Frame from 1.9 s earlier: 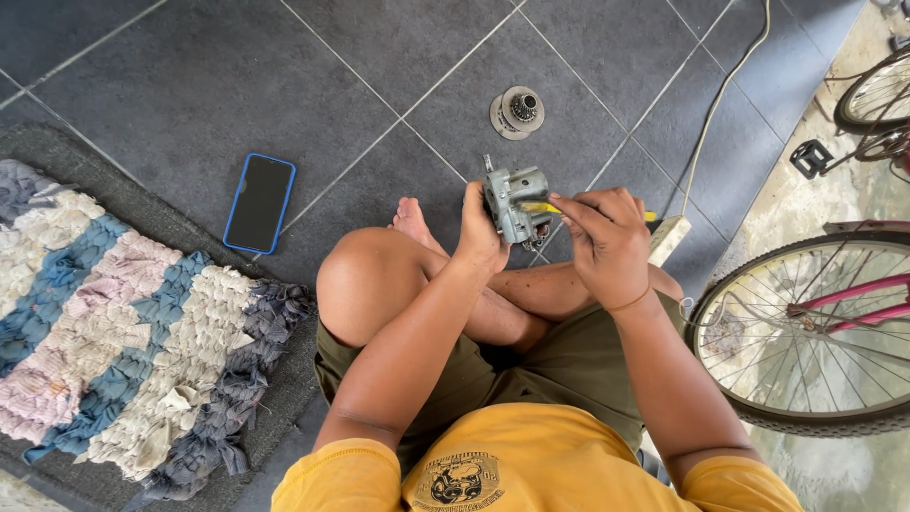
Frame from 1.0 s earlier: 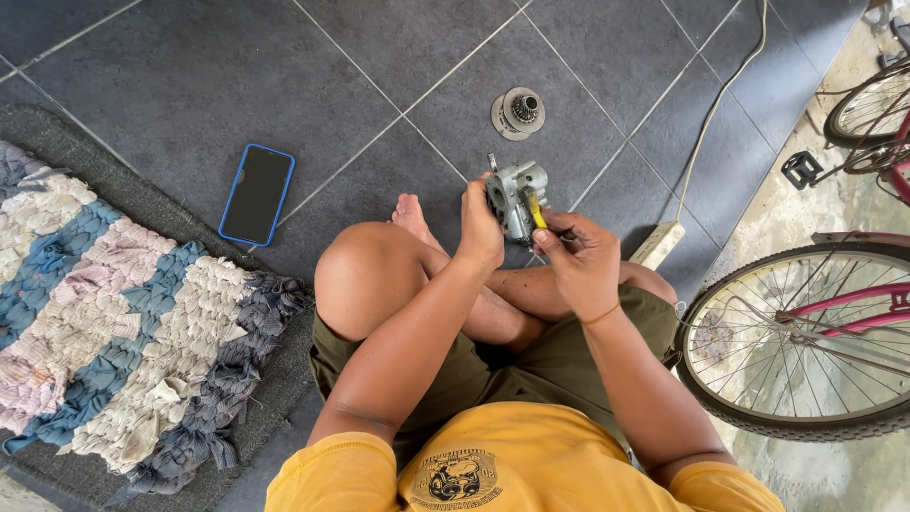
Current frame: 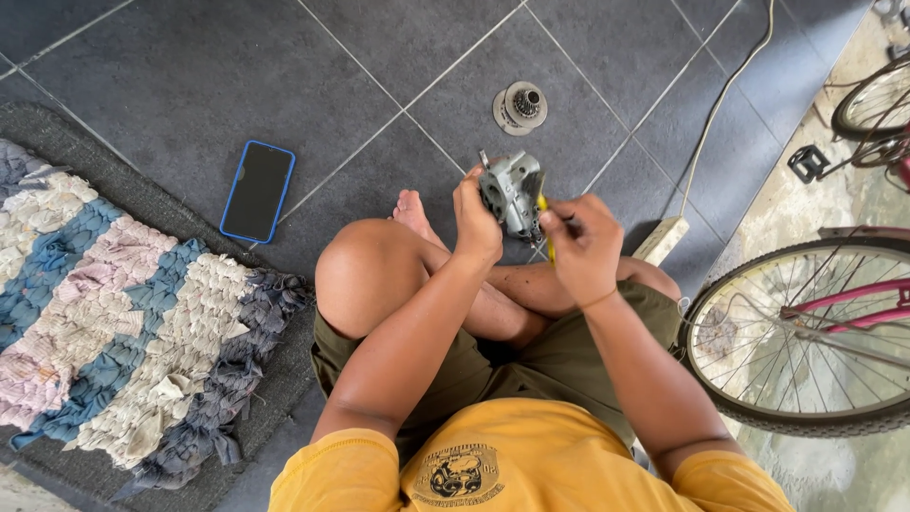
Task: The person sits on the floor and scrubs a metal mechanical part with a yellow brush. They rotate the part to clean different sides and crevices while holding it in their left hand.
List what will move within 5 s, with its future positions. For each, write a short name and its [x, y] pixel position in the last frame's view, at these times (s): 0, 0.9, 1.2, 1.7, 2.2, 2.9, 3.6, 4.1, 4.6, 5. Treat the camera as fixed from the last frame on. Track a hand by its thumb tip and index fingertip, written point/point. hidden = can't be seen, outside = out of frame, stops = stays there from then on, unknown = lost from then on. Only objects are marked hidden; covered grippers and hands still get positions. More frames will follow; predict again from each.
grey metal carburetor body: [509, 193] [507, 188] [510, 189] [513, 188] [528, 199] [535, 214] [540, 220] [535, 215] stops
yellow-handled wire brush: [545, 213] [540, 207] [540, 206] [586, 200] [624, 186] [625, 178] [619, 178] [613, 165] [615, 191] [559, 234]
left hand: [481, 166]/[492, 149] [481, 167]/[492, 160] [482, 168]/[494, 164] [488, 164]/[502, 172] [500, 168]/[520, 177] [519, 179]/[530, 193] [538, 184]/[545, 210] [535, 177]/[541, 204] [510, 176]/[555, 178] [512, 191]/[544, 169]
right hand: [542, 213]/[545, 210] [539, 211]/[542, 207] [540, 213]/[542, 210] [571, 204]/[566, 201] [582, 196]/[582, 206] [576, 203]/[588, 214] [575, 216]/[590, 226] [575, 206]/[588, 212] [621, 199]/[614, 181] [562, 235]/[551, 216]

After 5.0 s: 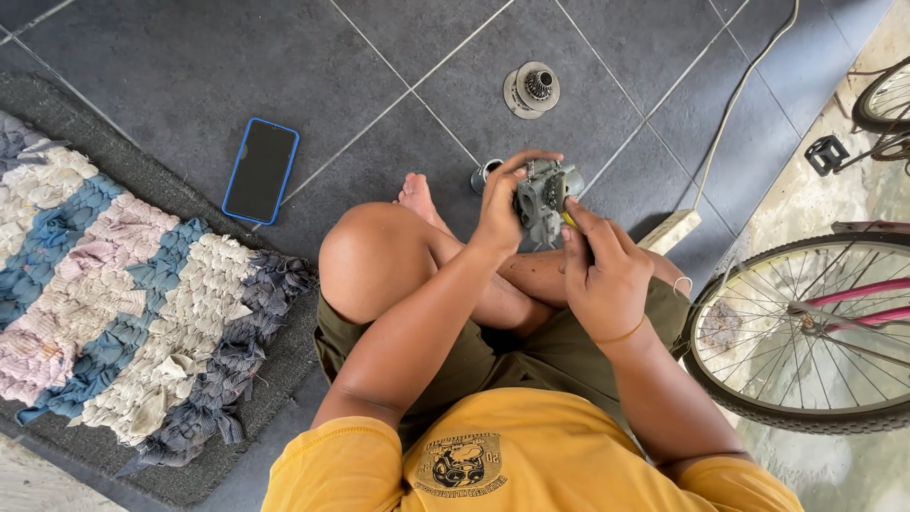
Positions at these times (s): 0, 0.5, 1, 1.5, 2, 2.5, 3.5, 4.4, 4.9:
yellow-handled wire brush: [572, 223] [580, 225] [584, 229] [582, 225] [608, 212] [592, 220] [585, 204] [628, 201] [646, 195]
left hand: [523, 177]/[557, 154] [516, 164]/[551, 149] [522, 190]/[542, 140] [525, 185]/[549, 144] [528, 185]/[563, 148] [536, 190]/[555, 144] [521, 182]/[545, 141] [530, 192]/[563, 146] [542, 208]/[573, 165]
right hand: [575, 224]/[565, 204] [574, 234]/[571, 219] [586, 244]/[579, 235] [586, 243]/[579, 235] [600, 211]/[593, 198] [591, 223]/[595, 220] [582, 208]/[588, 207] [608, 215]/[601, 207] [610, 219]/[605, 217]

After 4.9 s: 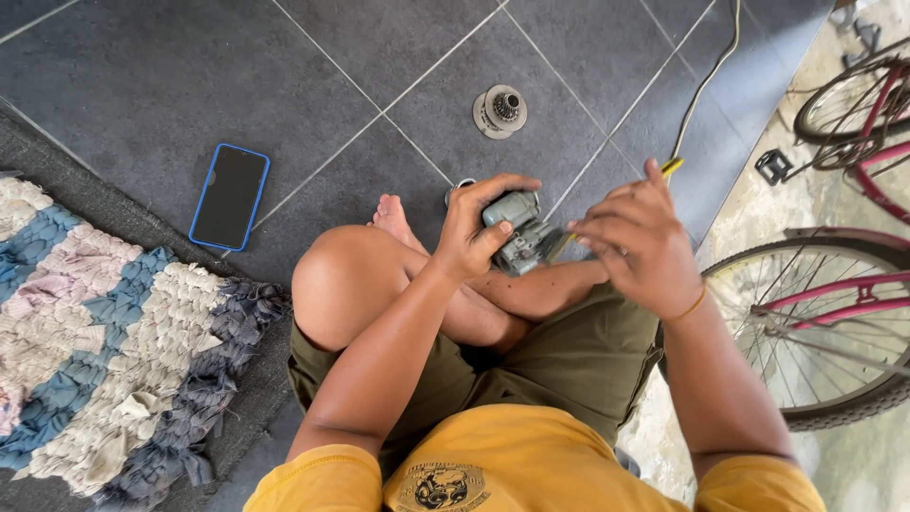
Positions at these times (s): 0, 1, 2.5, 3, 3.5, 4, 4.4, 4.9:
grey metal carburetor body: [520, 230] [520, 232] [503, 204] [503, 204] [476, 187] [507, 192] [478, 178] [493, 185]
yellow-handled wire brush: [609, 210] [602, 227] [531, 242] [525, 244] [555, 282] [558, 274] [560, 280] [561, 254]
left hand: [512, 227]/[539, 185] [518, 228]/[546, 191] [483, 180]/[510, 158] [483, 176]/[510, 166] [452, 159]/[463, 181] [470, 168]/[511, 150] [437, 156]/[484, 149] [468, 165]/[472, 172]
right hand: [577, 234]/[572, 233] [574, 246]/[565, 239] [529, 244]/[524, 234] [524, 254]/[517, 246] [555, 287]/[549, 273] [555, 281]/[556, 257] [556, 287]/[559, 260] [562, 263]/[563, 228]

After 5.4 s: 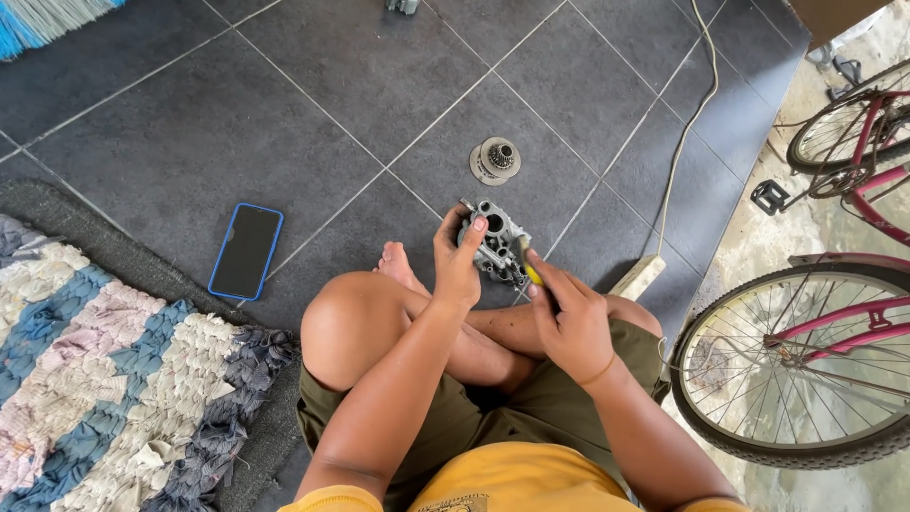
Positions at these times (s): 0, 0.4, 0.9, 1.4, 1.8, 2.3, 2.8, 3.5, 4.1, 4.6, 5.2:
grey metal carburetor body: [496, 240] [507, 251] [506, 259] [492, 254] [498, 255] [509, 273] [511, 272] [496, 262] [500, 268] stops
yellow-handled wire brush: [536, 279] [548, 261] [538, 273] [531, 285] [537, 301] [545, 302] [541, 300] [532, 297] stops
left hand: [483, 216]/[479, 218] [507, 236]/[509, 206] [504, 233]/[522, 214] [500, 235]/[508, 219] [503, 234]/[512, 218] [499, 258]/[536, 236] [495, 248]/[528, 234] [470, 240]/[509, 224] [484, 243]/[510, 229] [489, 248]/[512, 233] [494, 257]/[517, 231]
right hand: [535, 284]/[525, 256] [552, 269]/[540, 242] [540, 282]/[530, 252] [540, 307]/[521, 281] [539, 309]/[525, 283] [544, 310]/[536, 286] [543, 310]/[533, 287] [537, 310]/[522, 285] [536, 302]/[524, 276] stops

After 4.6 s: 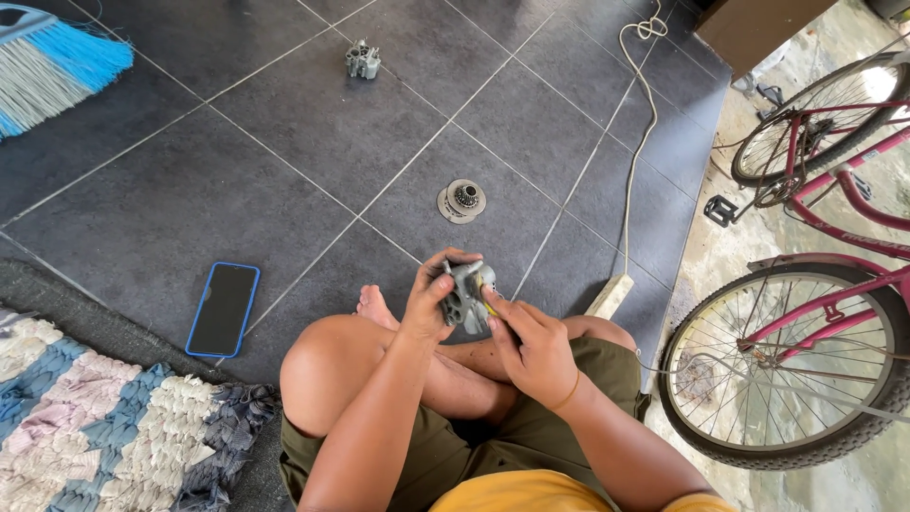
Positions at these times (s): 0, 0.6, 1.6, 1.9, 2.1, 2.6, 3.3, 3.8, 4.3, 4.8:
grey metal carburetor body: [466, 294] [465, 295] [457, 289] [461, 297] [464, 296] [454, 292] [454, 297] [449, 290] [449, 292] [445, 283]
yellow-handled wire brush: [493, 311] [488, 313] [494, 308] [506, 312] [508, 321] [517, 315] [500, 320] [498, 310] [511, 291] [510, 287]
left hand: [450, 275]/[472, 260] [455, 283]/[476, 257] [446, 277]/[469, 254] [462, 295]/[479, 263] [460, 293]/[481, 263] [424, 272]/[475, 252] [432, 283]/[466, 260] [414, 283]/[456, 251] [417, 275]/[466, 253] [407, 261]/[459, 238]
right hand: [497, 321]/[486, 300] [492, 319]/[479, 296] [492, 319]/[482, 295] [504, 320]/[495, 304] [509, 329]/[499, 309] [513, 327]/[508, 308] [505, 333]/[489, 324] [502, 314]/[488, 298] [493, 301]/[479, 300] [510, 287]/[498, 275]

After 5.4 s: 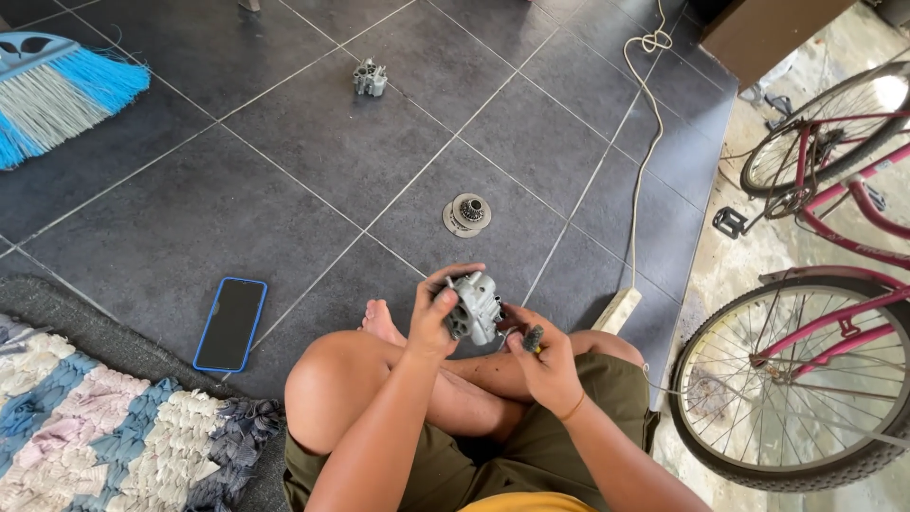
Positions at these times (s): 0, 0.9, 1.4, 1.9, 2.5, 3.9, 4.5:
grey metal carburetor body: [472, 307] [498, 338] [436, 271] [448, 282] [448, 278] [453, 290] [472, 300]
yellow-handled wire brush: [532, 343] [556, 353] [555, 361] [516, 342] [520, 355] [512, 339] [517, 327]
left hand: [454, 291]/[483, 266] [486, 313]/[501, 294] [405, 261]/[432, 245] [429, 276]/[449, 259] [422, 268]/[444, 255] [416, 275]/[445, 266] [438, 281]/[471, 272]
right hand: [514, 329]/[504, 307] [526, 340]/[504, 332] [547, 355]/[542, 357] [506, 342]/[507, 307] [511, 352]/[509, 326] [513, 356]/[509, 321] [519, 340]/[513, 311]

